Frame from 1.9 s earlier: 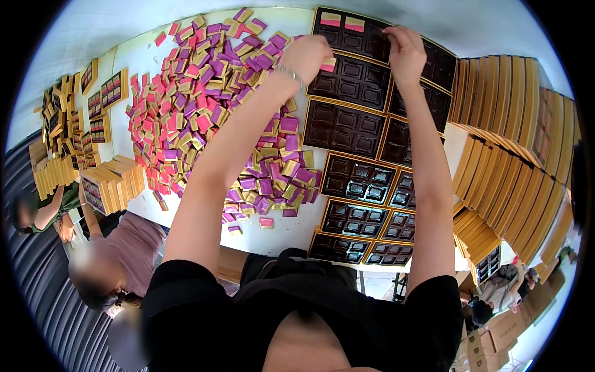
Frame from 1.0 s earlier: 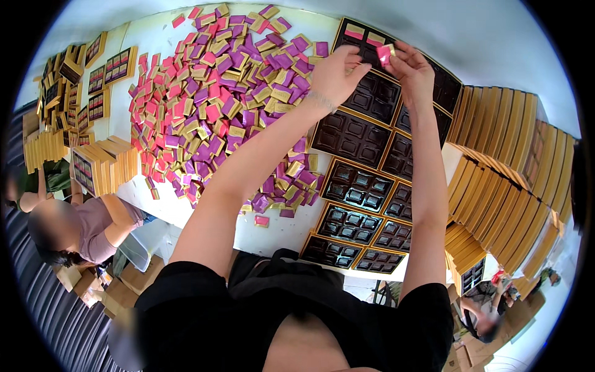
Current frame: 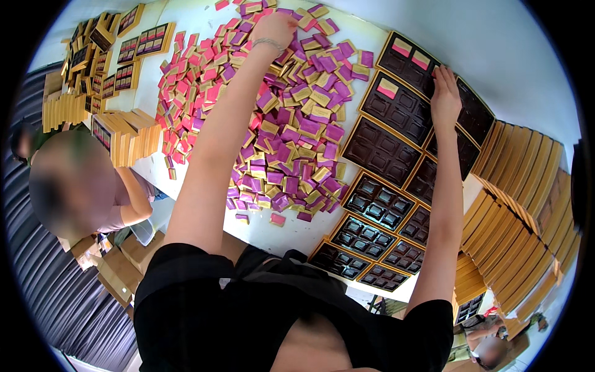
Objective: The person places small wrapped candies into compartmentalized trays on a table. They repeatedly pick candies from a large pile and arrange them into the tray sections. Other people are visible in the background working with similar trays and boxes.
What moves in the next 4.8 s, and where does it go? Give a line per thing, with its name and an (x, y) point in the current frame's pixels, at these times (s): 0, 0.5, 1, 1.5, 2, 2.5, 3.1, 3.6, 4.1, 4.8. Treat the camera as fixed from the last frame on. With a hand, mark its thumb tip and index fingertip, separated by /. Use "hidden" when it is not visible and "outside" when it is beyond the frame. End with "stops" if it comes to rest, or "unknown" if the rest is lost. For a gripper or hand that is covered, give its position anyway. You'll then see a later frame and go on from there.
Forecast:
pink and gold wrapped candy: (429, 79) (435, 77) (441, 75) stops
pink and gold wrapped candy: hidden hidden (312, 18) (409, 104) stops
pink and gold wrapped candy: hidden hidden (328, 23) (424, 110) (406, 103) (422, 113) (427, 118) stops
pink and gold wrapped candy: hidden hidden hidden hidden hidden hidden (311, 36) (320, 51) (462, 91) (463, 93)
pink and gold wrapped candy: hidden hidden hidden hidden hidden hidden hidden (340, 80) (472, 104) (474, 105)
left hand: (299, 27)/(299, 21) (302, 24)/(302, 11) (319, 25)/(319, 13) (398, 122)/(408, 98) (377, 89)/(389, 70) (342, 70)/(351, 60) (315, 34)/(313, 21) (319, 57)/(320, 41) (460, 83)/(456, 77) (450, 100)/(461, 85)
right hand: (437, 78)/(438, 68) (404, 57)/(408, 46) (335, 30)/(334, 21) (410, 123)/(421, 108) (410, 89)/(410, 82) (421, 118)/(426, 105) (349, 70)/(348, 57) (334, 84)/(342, 76) (474, 100)/(479, 99) (461, 106)/(470, 97)

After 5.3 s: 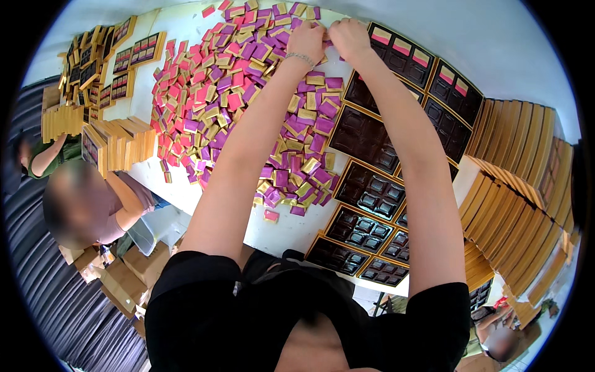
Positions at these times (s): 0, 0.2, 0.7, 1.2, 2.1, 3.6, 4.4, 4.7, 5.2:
purple and gold wrapped candy: hidden (332, 43) (373, 52) (372, 50) (369, 48) stops
purple and gold wrapped candy: hidden (349, 29) (399, 64) stops
purple and gold wrapped candy: hidden hidden hidden hidden (403, 64) (416, 73) stops
purple and gold wrapped candy: hidden hidden hidden hidden (362, 48) hidden (441, 90) stops
left hand: (327, 44)/(326, 32) (331, 46)/(331, 32) (372, 57)/(377, 42) (357, 58)/(364, 45) (357, 36)/(357, 26) (410, 92)/(405, 60) (298, 15)/(299, 11) (346, 21)/(336, 16) (377, 48)/(384, 46)
right hand: (341, 34)/(342, 28) (356, 28)/(349, 15) (407, 62)/(408, 57) (392, 73)/(397, 60) (397, 76)/(408, 56) (428, 104)/(439, 84) (314, 34)/(313, 30) (321, 52)/(322, 45) (467, 127)/(454, 101)

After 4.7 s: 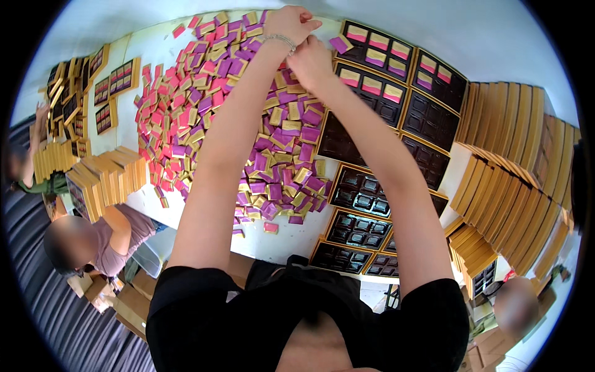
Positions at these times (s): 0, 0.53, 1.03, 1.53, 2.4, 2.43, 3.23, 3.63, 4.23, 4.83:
purple and gold wrapped candy: (341, 44) (340, 48) (340, 53) (342, 56) (352, 51) stops
purple and gold wrapped candy: hidden (443, 111) (447, 94) (438, 88) stops
pink and gold wrapped candy: hidden hidden hidden hidden hidden hidden (285, 58) (458, 82) stops
pink and gold wrapped candy: hidden hidden hidden hidden hidden hidden (262, 33) (369, 83) (413, 97) (418, 105)
left hand: (317, 23)/(307, 19) (353, 47)/(359, 43) (341, 47)/(338, 34) (338, 48)/(325, 47) (243, 42)/(236, 36) (244, 42)/(237, 35) (258, 30)/(256, 25) (372, 81)/(374, 77) (413, 87)/(423, 90) (248, 48)/(251, 42)
right hand: (296, 59)/(297, 51) (454, 116)/(438, 91) (437, 94)/(449, 87) (430, 87)/(443, 83) (401, 72)/(403, 61) (381, 70)/(381, 59) (303, 64)/(300, 54) (459, 88)/(459, 75) (441, 105)/(443, 91) (419, 118)/(423, 103)

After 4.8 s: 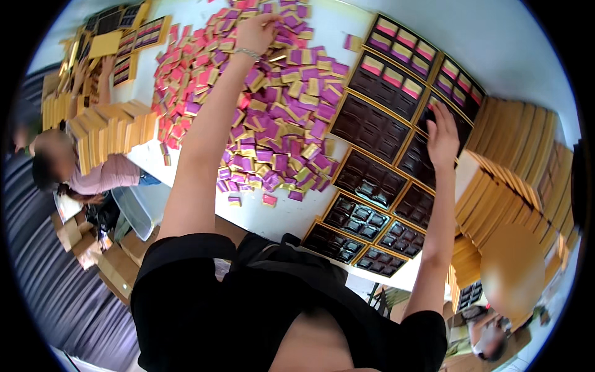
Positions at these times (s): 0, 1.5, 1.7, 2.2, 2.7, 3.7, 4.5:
pink and gold wrapped candy: hidden (357, 58) (459, 136) (455, 122) (458, 122) stops
pink and gold wrapped candy: hidden (301, 33) (328, 60) (422, 109) (439, 110) (446, 113) (448, 114)
purple and gold wrapped candy: hidden hidden hidden (405, 114) (422, 120) (427, 111) hidden
purple and gold wrapped candy: hidden hidden hidden (390, 120) (409, 126) (407, 126) (365, 79)
left hand: (276, 23)/(280, 18) (298, 37)/(305, 30) (332, 48)/(340, 52) (416, 101)/(415, 102) (434, 109)/(431, 106) (426, 94)/(422, 106) (371, 81)/(370, 70)
right hand: (433, 117)/(439, 104) (369, 66)/(370, 51) (457, 138)/(465, 131) (447, 128)/(460, 122) (454, 132)/(463, 124) (445, 129)/(449, 112) (460, 105)/(465, 95)

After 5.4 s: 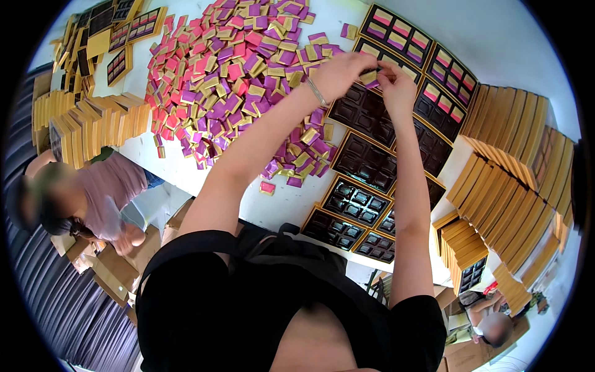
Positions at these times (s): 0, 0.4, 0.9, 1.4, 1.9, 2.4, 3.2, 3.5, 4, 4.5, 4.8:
purple and gold wrapped candy: (369, 77) (357, 65) stops
purple and gold wrapped candy: hidden hidden hidden (390, 63) (379, 76) stops
purple and gold wrapped candy: hidden hidden (314, 41) (359, 71) (360, 67) (403, 90) hidden hidden (401, 89) stops
purple and gold wrapped candy: hidden hidden hidden (347, 78) (347, 76) (358, 92) (355, 92) stops
purple and gold wrapped candy: hidden hidden hidden hidden hidden hidden hidden hidden hidden (317, 30) (341, 107)
purple and gold wrapped candy: (349, 32) (349, 32) (349, 32) (349, 32) (349, 32) (349, 32) (349, 32) (349, 32) (349, 32) (354, 60) (357, 78)
left hand: (359, 79)/(368, 61) (323, 50)/(322, 33) (321, 30)/(321, 32) (359, 67)/(362, 59) (355, 62)/(352, 56) (354, 84)/(356, 74) (350, 94)/(365, 95) (346, 119)/(357, 99) (337, 50)/(340, 40) (317, 26)/(319, 21) (340, 101)/(344, 97)
right hand: (376, 73)/(377, 61) (370, 73)/(363, 58) (353, 84)/(363, 65) (390, 65)/(388, 53) (390, 89)/(384, 76) (406, 89)/(408, 83) (382, 82)/(386, 74) (377, 72)/(380, 71) (284, 193)/(283, 183) (342, 33)/(341, 26) (383, 111)/(372, 93)

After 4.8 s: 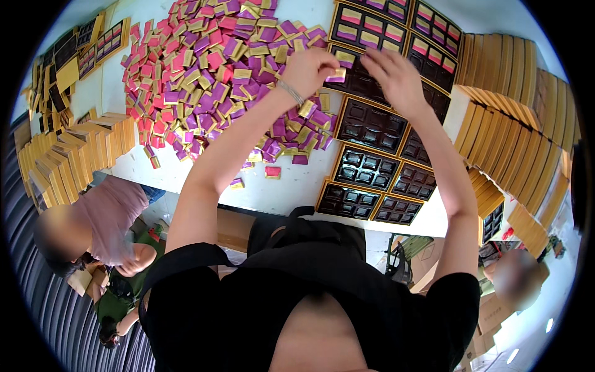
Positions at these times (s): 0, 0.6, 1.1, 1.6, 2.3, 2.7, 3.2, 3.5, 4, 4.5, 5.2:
purple and gold wrapped candy: (345, 60) (345, 60) (345, 62) (382, 88) (385, 95) (385, 95) (385, 95) (385, 95) (385, 95) (385, 95) hidden
purple and gold wrapped candy: (343, 42) (357, 82) (355, 84) hidden hidden (366, 87) stops
purple and gold wrapped candy: hidden hidden hidden hidden hidden (311, 27) (411, 58) (413, 62) hidden hidden hidden
purple and gold wrapped candy: hidden hidden hidden hidden hidden (330, 34) (438, 73) (436, 82) (435, 74) (430, 74) (427, 70)
left hand: (332, 69)/(336, 64) (335, 96)/(342, 79) (337, 62)/(341, 52) (373, 96)/(376, 75) (303, 49)/(306, 29) (311, 22)/(310, 16) (416, 52)/(425, 48) (405, 60)/(419, 57) (431, 68)/(431, 65) (426, 67)/(431, 64) (420, 95)/(430, 73)
right hand: (378, 72)/(365, 56) (356, 106)/(357, 85) (359, 100)/(358, 84) (380, 104)/(383, 90) (329, 48)/(325, 35) (332, 37)/(333, 32) (439, 77)/(438, 75) (441, 87)/(444, 81) (443, 84)/(449, 75) (448, 92)/(452, 86) (448, 89)/(451, 82)

